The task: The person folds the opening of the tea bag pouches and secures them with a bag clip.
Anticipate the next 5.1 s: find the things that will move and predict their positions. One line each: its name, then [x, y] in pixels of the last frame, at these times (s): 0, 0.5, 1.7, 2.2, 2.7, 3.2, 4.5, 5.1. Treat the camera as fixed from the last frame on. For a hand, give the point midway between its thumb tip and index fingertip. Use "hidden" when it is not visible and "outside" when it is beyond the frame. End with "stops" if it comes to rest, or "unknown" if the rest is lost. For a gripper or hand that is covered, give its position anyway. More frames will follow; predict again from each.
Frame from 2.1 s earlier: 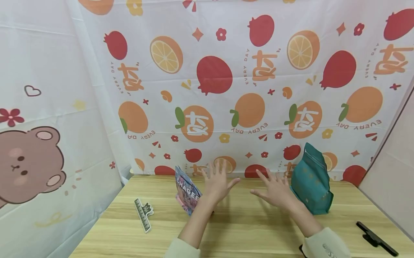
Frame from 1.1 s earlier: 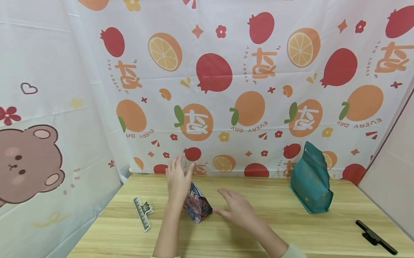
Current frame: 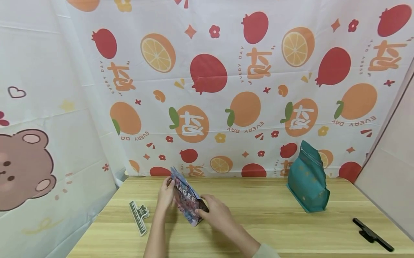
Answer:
colorful CHAGEE tea pouch: [188, 199] [191, 202] [199, 205] [203, 204] [208, 200] [209, 206] stops
left hand: [159, 179] [164, 180] [168, 186] [171, 188] [172, 190] [173, 196] [175, 192] [175, 190]
right hand: [187, 204] [189, 206] [200, 206] [205, 204] [211, 200] stops

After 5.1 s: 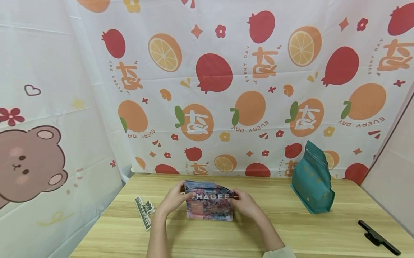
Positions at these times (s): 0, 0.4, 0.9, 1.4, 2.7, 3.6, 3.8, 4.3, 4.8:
left hand: [179, 187] [184, 183] [193, 180] [205, 183] [209, 188] [212, 192] stops
right hand: [216, 199] [215, 194] [217, 188] [217, 188] [216, 190] [214, 193] [214, 192] [214, 193] [216, 196]

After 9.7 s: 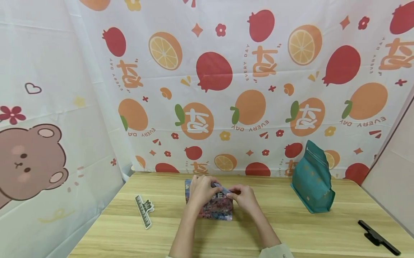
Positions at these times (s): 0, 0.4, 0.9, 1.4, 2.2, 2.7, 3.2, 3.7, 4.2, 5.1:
left hand: [211, 188] [211, 189] [210, 186] [210, 186] [205, 182] [207, 183] [208, 186] stops

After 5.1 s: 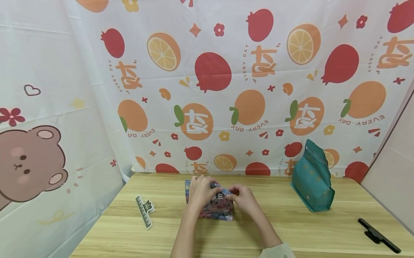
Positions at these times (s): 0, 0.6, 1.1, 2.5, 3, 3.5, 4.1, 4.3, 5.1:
left hand: [210, 189] [210, 190] [210, 190] [210, 190] [208, 186] [203, 182] [177, 174] [163, 178] [137, 207]

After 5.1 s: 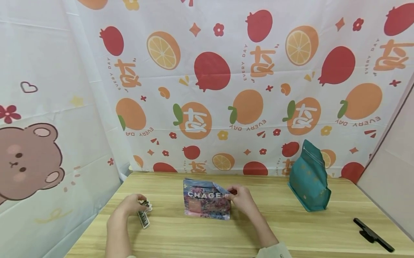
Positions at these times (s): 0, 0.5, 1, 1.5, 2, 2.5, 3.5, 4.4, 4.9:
white piano-key bag clip: [144, 214] [144, 213] [150, 208] [155, 204] [159, 202] [164, 198] [170, 183] [180, 170] [191, 170]
left hand: [135, 205] [139, 205] [138, 204] [137, 201] [142, 199] [147, 195] [153, 181] [160, 168] [170, 167]

